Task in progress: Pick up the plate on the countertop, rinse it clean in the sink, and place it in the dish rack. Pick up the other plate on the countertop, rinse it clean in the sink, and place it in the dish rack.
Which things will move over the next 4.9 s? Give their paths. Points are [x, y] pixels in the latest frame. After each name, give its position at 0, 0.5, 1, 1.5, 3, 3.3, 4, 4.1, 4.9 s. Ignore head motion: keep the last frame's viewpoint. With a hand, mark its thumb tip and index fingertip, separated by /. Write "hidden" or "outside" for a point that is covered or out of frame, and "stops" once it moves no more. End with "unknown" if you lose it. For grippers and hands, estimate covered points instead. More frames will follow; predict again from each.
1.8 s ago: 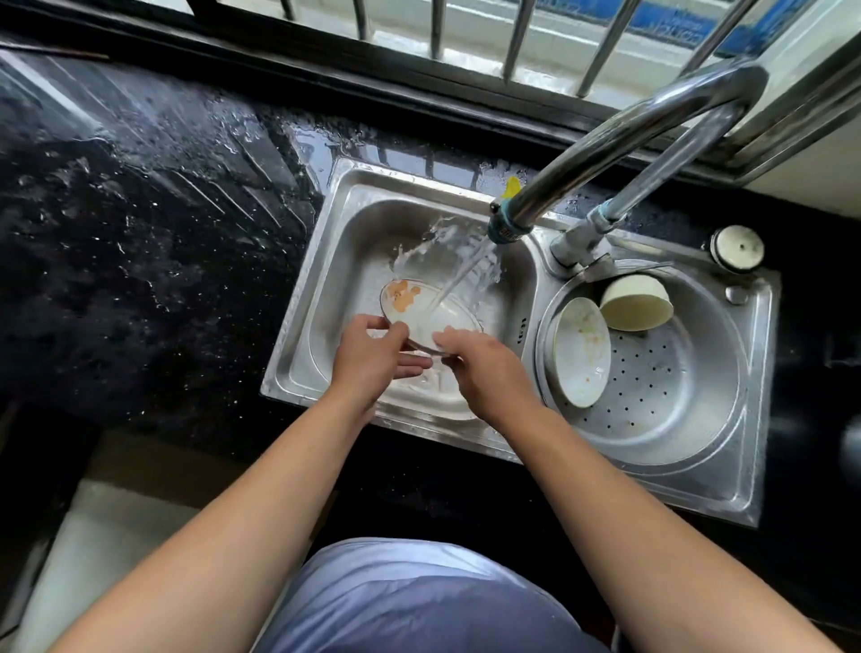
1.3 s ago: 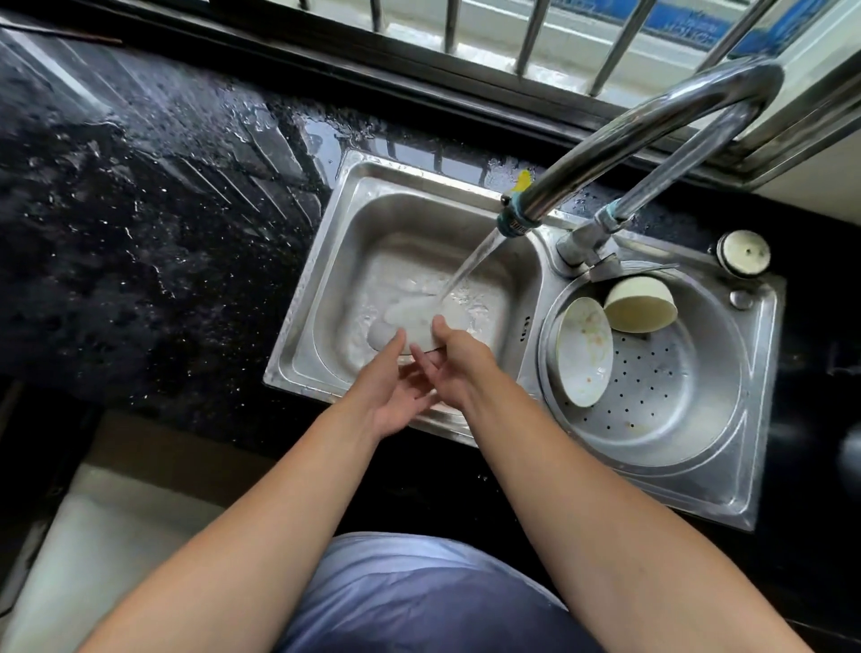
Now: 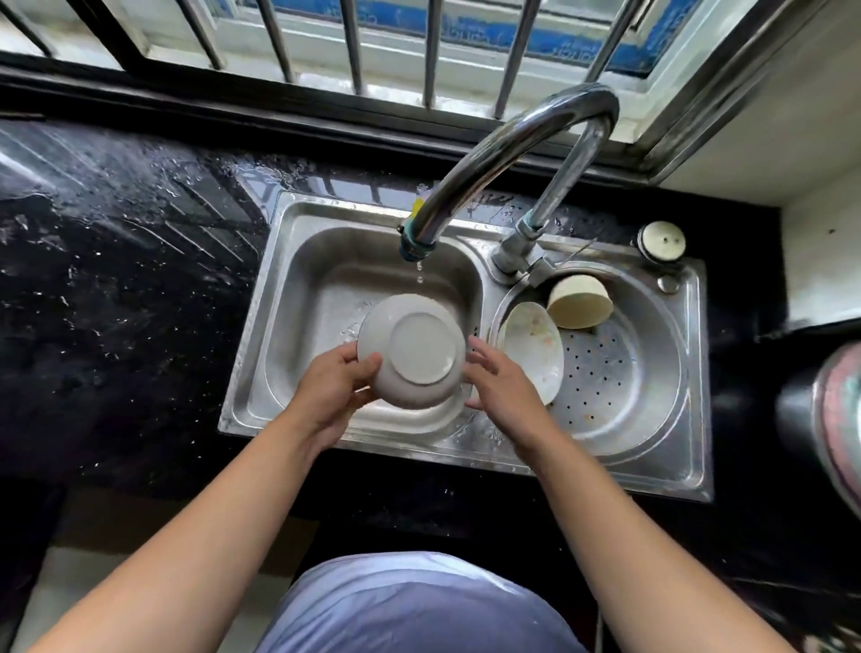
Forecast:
white plate with orange bear print: [412, 350] [521, 377] [588, 418] [556, 419] hidden hidden hidden hidden [572, 413]
left hand: [381, 360]/[390, 353] [451, 407]/[460, 406] [458, 493]/[482, 454] [459, 489]/[485, 456] outside outside outside outside outside
right hand: [460, 362]/[456, 327] [556, 375]/[559, 400] [633, 440]/[615, 437] [559, 436]/[559, 439] outside unknown

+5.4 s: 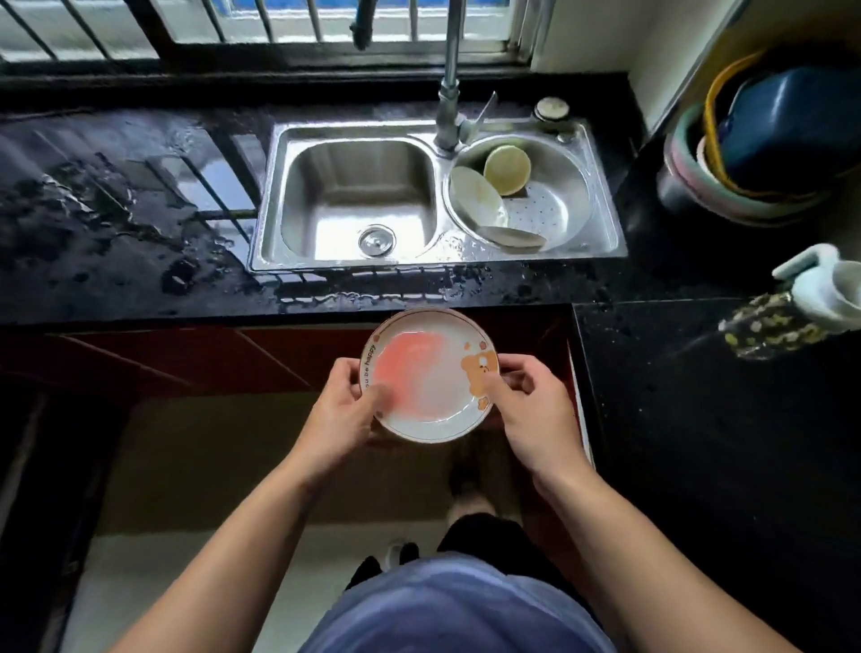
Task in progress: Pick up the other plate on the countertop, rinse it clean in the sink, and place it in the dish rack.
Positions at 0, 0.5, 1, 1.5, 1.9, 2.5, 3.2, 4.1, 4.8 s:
white plate with orange bear print: [429, 374] [396, 186] [372, 156] [368, 152] [370, 157] [370, 153] [367, 179] [367, 174] [364, 184]
left hand: [389, 387]/[381, 376] [369, 185]/[366, 181] [346, 158]/[347, 142] [341, 153]/[342, 141] [344, 157]/[345, 146] [348, 162]/[350, 158] [347, 189]/[345, 188] [351, 186]/[345, 182] [346, 199]/[341, 196]
right hand: [479, 366]/[486, 363] [482, 143]/[474, 153] [472, 119]/[471, 119] [470, 126]/[477, 118] [463, 195]/[463, 190] [354, 153]/[355, 154] [371, 173]/[379, 187] [356, 167]/[357, 179] [359, 184]/[370, 194]

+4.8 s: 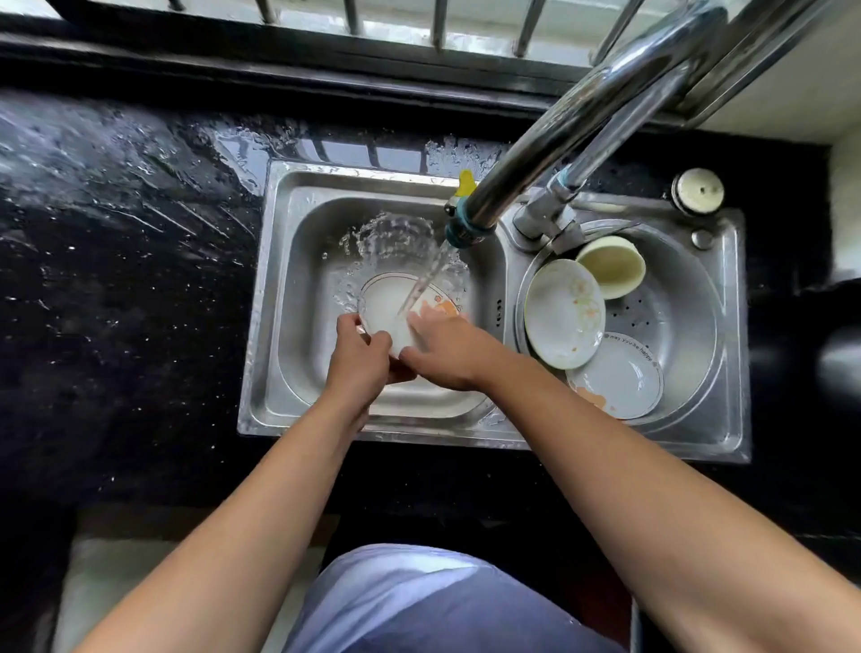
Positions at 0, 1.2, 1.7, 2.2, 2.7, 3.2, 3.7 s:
white plate with orange bear print: [408, 314] [412, 284] [404, 290] [429, 332] [544, 347] [722, 311] [673, 313]
left hand: [379, 343]/[371, 323] [410, 324]/[401, 334] [392, 337]/[403, 313] [389, 327]/[406, 323] [485, 330]/[522, 387] [561, 428]/[527, 370] [575, 438]/[524, 378]
right hand: [405, 348]/[416, 339] [578, 256]/[570, 256] [558, 257]/[560, 247] [500, 330]/[482, 281] [613, 338]/[605, 335] [777, 310]/[760, 317] [715, 300]/[708, 289]

